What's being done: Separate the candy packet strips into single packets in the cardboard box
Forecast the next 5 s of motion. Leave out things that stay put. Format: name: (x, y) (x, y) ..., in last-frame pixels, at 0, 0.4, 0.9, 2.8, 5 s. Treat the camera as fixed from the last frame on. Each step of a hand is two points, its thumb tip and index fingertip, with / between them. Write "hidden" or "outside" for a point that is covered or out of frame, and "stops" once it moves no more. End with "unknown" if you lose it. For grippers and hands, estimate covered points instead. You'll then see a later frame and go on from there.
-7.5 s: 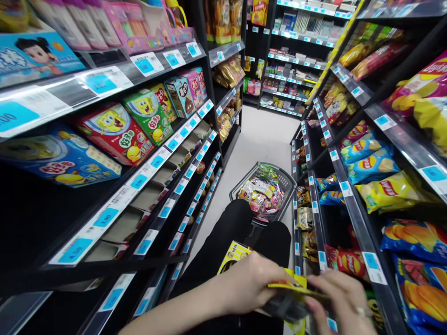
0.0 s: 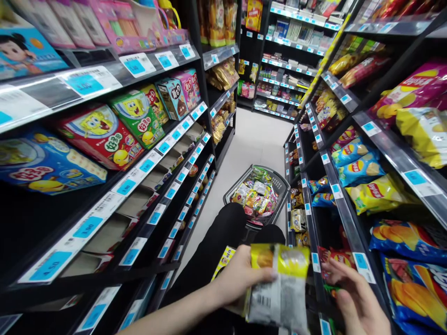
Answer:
yellow pineapple candy packet: (278, 286) (270, 254) (279, 278) (293, 267) (296, 268)
left hand: (283, 277)/(284, 270) (270, 262)/(265, 239) (267, 284)/(271, 257) (285, 309)/(290, 245) (269, 262)/(261, 287)
right hand: (330, 287)/(324, 265) (288, 283)/(314, 255) (306, 305)/(313, 280) (287, 289)/(282, 301) (322, 262)/(320, 272)

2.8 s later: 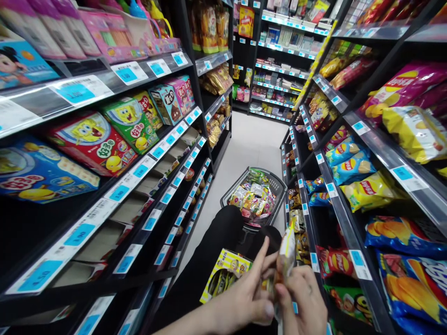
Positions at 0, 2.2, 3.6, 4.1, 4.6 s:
yellow pineapple candy packet: hidden hidden hidden (294, 313) (285, 309)
left hand: (274, 306)/(282, 244) (262, 263)/(255, 288) (252, 307)/(253, 300) outside/(282, 290) outside/(280, 302)
right hand: (278, 287)/(275, 300) (314, 259)/(313, 270) (243, 295)/(234, 290) unknown

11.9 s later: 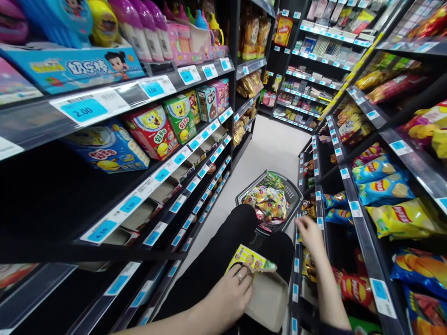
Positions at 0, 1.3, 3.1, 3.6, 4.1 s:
left hand: (249, 297)/(253, 286) outside/(303, 319) (295, 297)/(287, 299) (292, 288)/(301, 287) (302, 295)/(294, 263)
right hand: (293, 222)/(295, 223) (328, 315)/(317, 296) unknown

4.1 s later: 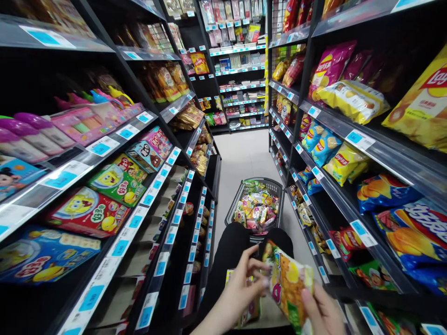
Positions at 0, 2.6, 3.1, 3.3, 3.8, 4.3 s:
yellow cardboard candy box: (260, 307) (262, 310) (252, 299) (256, 299) (260, 296) (240, 291)
yellow pineapple candy packet: (288, 287) (269, 273) (226, 212) (226, 212) hidden hidden
yellow pineapple candy packet: hidden hidden hidden hidden (253, 286) (288, 308)
left hand: (272, 283)/(269, 256) (253, 275)/(252, 295) (228, 284)/(233, 289) (228, 285)/(232, 291) (239, 285)/(243, 292) (262, 322)/(260, 263)
right hand: (299, 286)/(292, 294) (302, 265)/(303, 265) (267, 218)/(268, 220) (267, 262)/(272, 272) (253, 300)/(247, 297) (314, 298)/(301, 293)

